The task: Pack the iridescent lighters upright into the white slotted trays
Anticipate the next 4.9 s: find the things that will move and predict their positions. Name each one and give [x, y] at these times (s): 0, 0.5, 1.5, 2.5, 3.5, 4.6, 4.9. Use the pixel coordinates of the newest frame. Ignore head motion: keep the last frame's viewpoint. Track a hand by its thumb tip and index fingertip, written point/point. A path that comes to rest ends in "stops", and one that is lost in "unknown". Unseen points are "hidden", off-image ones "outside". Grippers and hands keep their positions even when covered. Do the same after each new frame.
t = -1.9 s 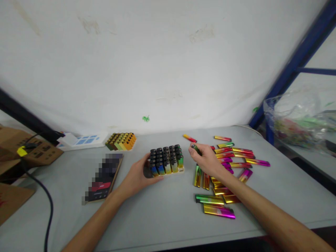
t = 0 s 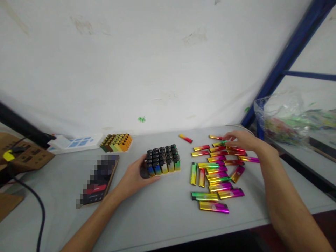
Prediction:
tray filled with black-topped lighters: [163, 160] [163, 160] [164, 161] [161, 142] stops
white slotted tray: hidden hidden hidden [166, 166] [171, 168] [176, 171] [175, 170]
green-gold lighter: [220, 144] [215, 137] [189, 155] [175, 140] [192, 142] [165, 159] [165, 160]
left hand: [159, 176]/[153, 156] [158, 176]/[152, 155] [159, 174]/[150, 150] [159, 153]/[151, 133] [164, 179]/[163, 162] [169, 184]/[166, 162] [169, 184]/[166, 163]
right hand: [225, 142]/[222, 141] [218, 138]/[218, 137] [182, 175]/[175, 143] [172, 152]/[166, 131] [183, 139]/[192, 148] [167, 158]/[172, 163] [166, 162]/[166, 162]

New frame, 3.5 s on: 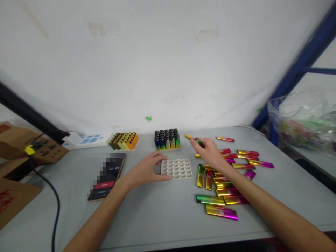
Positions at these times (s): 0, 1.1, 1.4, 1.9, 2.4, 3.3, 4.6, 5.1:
green-gold lighter: [200, 143] [171, 160] [171, 160] [168, 158] [164, 156] stops
green-gold lighter: [201, 176] [201, 176] [201, 176] [201, 176] [201, 176] [195, 173] [182, 154] [187, 153]
left hand: [170, 179]/[168, 162] [174, 183]/[172, 162] [174, 184]/[172, 163] [174, 184]/[167, 169] [171, 181]/[165, 168] [170, 178]/[163, 165] stops
right hand: [190, 139]/[198, 149] [173, 158]/[178, 163] [172, 162]/[172, 161] [167, 162]/[171, 162] [185, 153]/[184, 149] [197, 177]/[198, 170] [174, 153]/[181, 162] [179, 152]/[185, 159]

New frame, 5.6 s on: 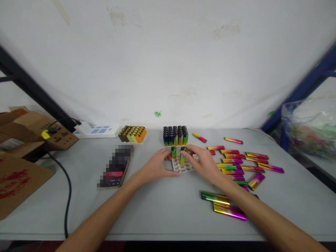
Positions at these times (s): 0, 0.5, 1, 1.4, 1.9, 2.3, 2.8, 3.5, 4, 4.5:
green-gold lighter: [183, 157] [176, 155] stops
green-gold lighter: [215, 198] [215, 198] [215, 198] [213, 197] [202, 165] [197, 151] [199, 151] [190, 154] [197, 153] [184, 156]
right hand: [181, 153]/[182, 156] [179, 157]/[178, 156] [197, 152]/[197, 153] [208, 201]/[210, 197] [193, 156]/[192, 156] [186, 146]/[192, 156] [189, 148]/[195, 156] [185, 149]/[184, 154] [188, 152]/[194, 160] [181, 155]/[181, 155]

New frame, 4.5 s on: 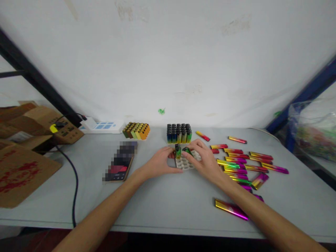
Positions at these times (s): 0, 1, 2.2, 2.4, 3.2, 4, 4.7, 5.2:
green-gold lighter: [187, 153] [179, 155] stops
green-gold lighter: [243, 182] hidden [234, 168] [232, 168] [233, 169] [203, 142] [199, 150] [195, 149]
right hand: [184, 153]/[185, 152] [194, 167]/[197, 163] [240, 171]/[237, 169] [236, 173]/[232, 167] [233, 172]/[236, 174] [199, 132]/[199, 141] [196, 143]/[200, 156] [194, 139]/[188, 145]

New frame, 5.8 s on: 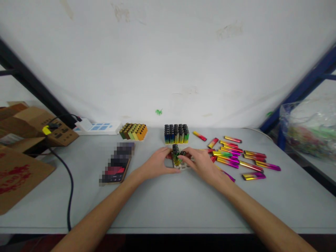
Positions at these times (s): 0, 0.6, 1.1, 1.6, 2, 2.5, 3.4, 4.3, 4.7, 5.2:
green-gold lighter: [223, 154] [223, 154] [223, 154] [223, 154] [210, 154] [211, 153] [198, 142] [199, 154] [191, 158] [180, 162]
right hand: [178, 157]/[182, 160] [184, 159]/[189, 161] [228, 154]/[227, 154] [224, 147]/[225, 149] [217, 159]/[214, 158] [214, 152]/[209, 152] [196, 140]/[194, 140] [189, 152]/[196, 161] [184, 154]/[188, 159] [180, 164]/[181, 163]

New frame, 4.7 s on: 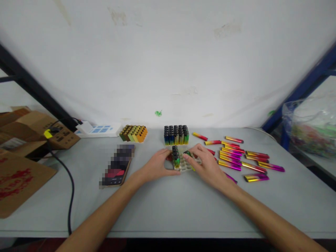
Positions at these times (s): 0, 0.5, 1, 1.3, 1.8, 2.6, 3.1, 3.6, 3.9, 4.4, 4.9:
white slotted tray: [186, 163] [187, 157] [186, 156] [186, 157] [186, 161] stops
green-gold lighter: [190, 160] [180, 164] [178, 163] [177, 164] [175, 166] stops
red-gold lighter: [211, 165] [211, 165] [211, 165] [211, 165] [211, 165] [211, 165] [211, 165] [207, 161] [203, 157] [200, 146] [211, 149]
magenta-gold lighter: [236, 191] [236, 191] [236, 191] [236, 191] [236, 191] [228, 174] [228, 177] hidden hidden hidden hidden
right hand: [184, 156]/[188, 160] [180, 166]/[181, 165] [177, 170]/[181, 166] [179, 172]/[182, 168] [227, 174]/[226, 170] [224, 174]/[224, 167] [224, 177]/[225, 174] [204, 159]/[204, 156] [204, 157]/[202, 154] [195, 143]/[194, 147] [199, 145]/[205, 155]

